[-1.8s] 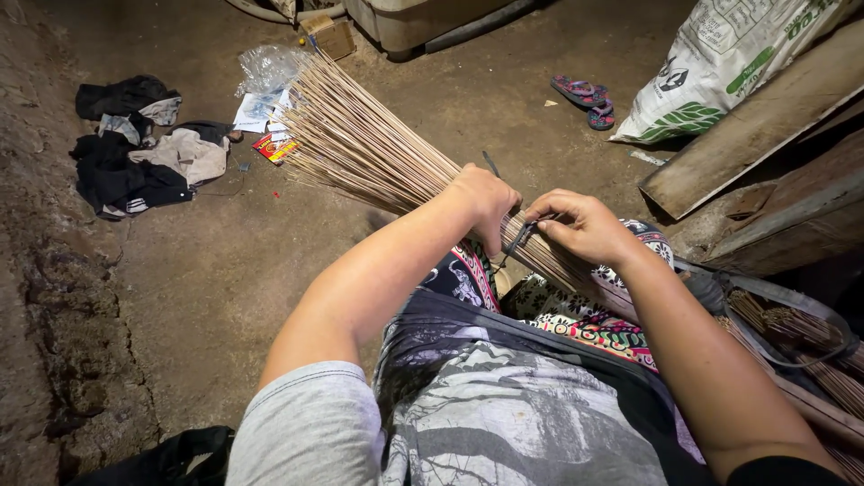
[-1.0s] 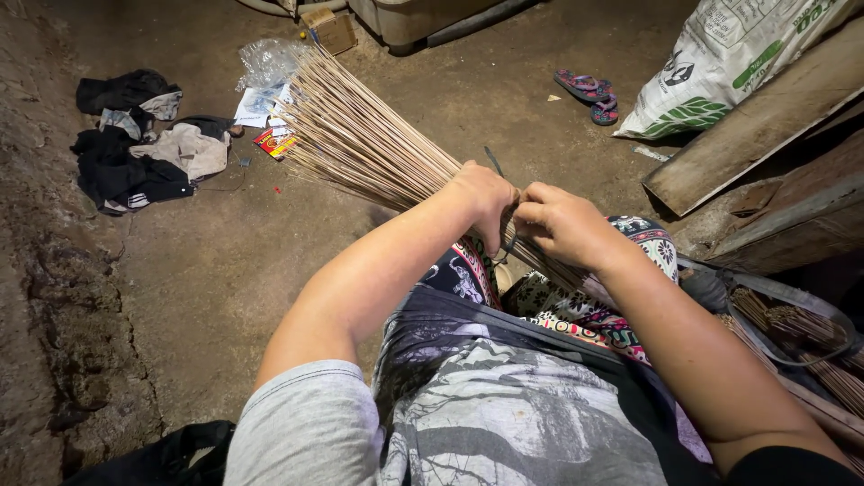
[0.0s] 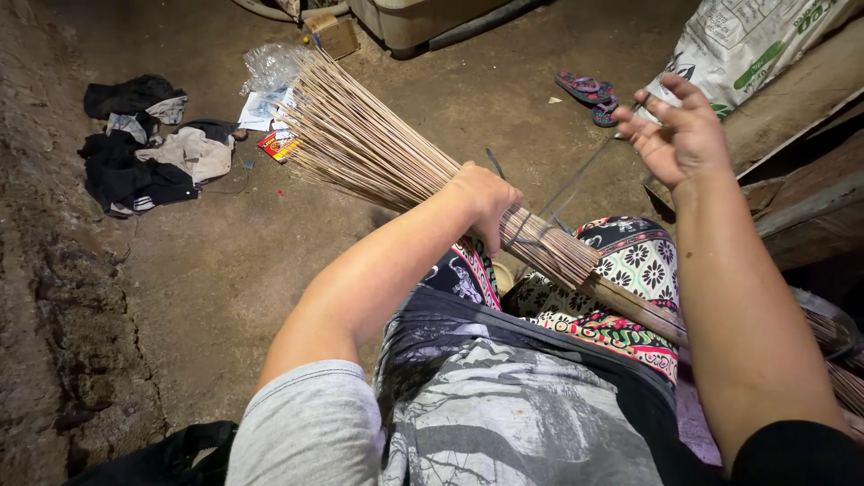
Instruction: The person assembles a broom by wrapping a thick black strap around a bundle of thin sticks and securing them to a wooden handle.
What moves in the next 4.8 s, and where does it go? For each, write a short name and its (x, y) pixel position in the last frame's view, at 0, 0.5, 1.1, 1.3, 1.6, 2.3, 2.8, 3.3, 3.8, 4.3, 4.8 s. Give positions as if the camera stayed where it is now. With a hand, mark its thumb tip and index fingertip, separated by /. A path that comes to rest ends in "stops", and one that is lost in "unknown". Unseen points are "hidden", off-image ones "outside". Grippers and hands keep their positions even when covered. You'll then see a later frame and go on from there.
thin black strap: (543, 216) (525, 229) (522, 227) (523, 228) (523, 228) (524, 231) (515, 231) (515, 241) (515, 247) (511, 254) (503, 263)
wooden handle with wrapped tip: (635, 309) (629, 302) (635, 308) (627, 301) (619, 300) (618, 305) (622, 309) (626, 309) (624, 307) (620, 303) (617, 311)
left hand: (485, 257)/(515, 207) (489, 257)/(510, 208) (488, 256)/(509, 210) (491, 256)/(510, 210) (488, 255)/(511, 209) (487, 256)/(510, 209) (493, 265)/(506, 198) (481, 256)/(497, 181) (475, 240)/(398, 166) (454, 216)/(347, 187) (440, 204)/(352, 181)
right hand: (654, 106)/(653, 93) (549, 252)/(542, 237) (592, 157)/(603, 146) (543, 239)/(555, 218) (540, 255)/(544, 246) (528, 255)/(524, 196) (521, 242)/(499, 220) (519, 241)/(494, 217) (519, 239)/(492, 210) (516, 240)/(490, 208) (511, 249)/(489, 212)

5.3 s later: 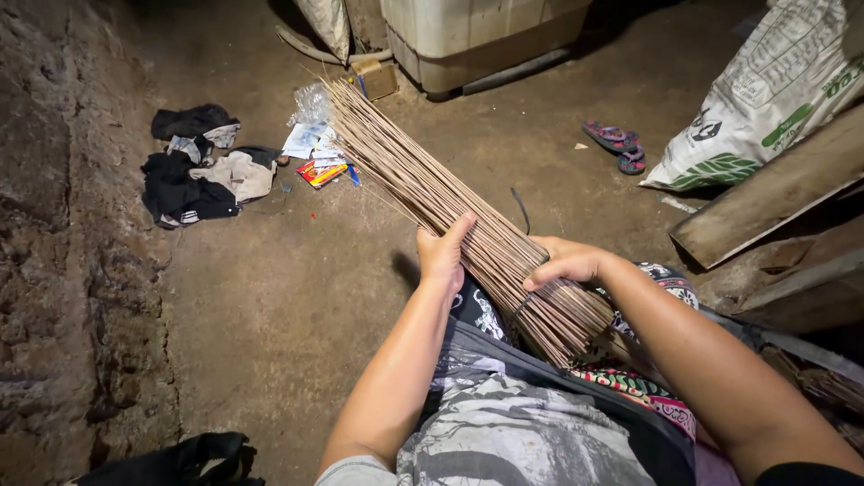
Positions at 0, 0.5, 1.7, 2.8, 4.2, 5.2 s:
bundle of thin sticks: (459, 223) (461, 228) (459, 223) (464, 207) (431, 180) (340, 122)
thin black strap: (525, 297) (518, 299) (500, 303) hidden hidden hidden
wooden handle with wrapped tip: (635, 358) (630, 363) (618, 361) (563, 331) stops
left hand: (469, 216)/(449, 204) (455, 236)/(453, 231) (481, 235)/(448, 210) (461, 214)/(496, 184) (461, 200)/(466, 186) (380, 148)/(362, 110)
right hand: (529, 286)/(508, 256) (528, 272)/(507, 254) (515, 278)/(500, 257) (532, 269)/(518, 275) (485, 251)/(479, 247) (408, 193)/(416, 204)

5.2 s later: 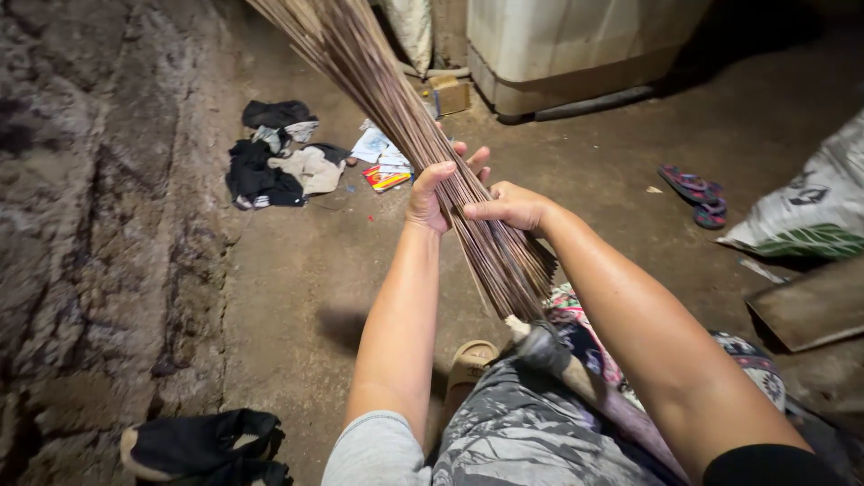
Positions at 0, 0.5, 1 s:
bundle of thin sticks: (416, 135) (395, 147) (381, 161)
left hand: (450, 167)/(439, 126) (440, 182)/(444, 160) (421, 189)/(425, 183)
right hand: (468, 212)/(474, 223) (461, 231)/(459, 232) (429, 240)/(433, 239)

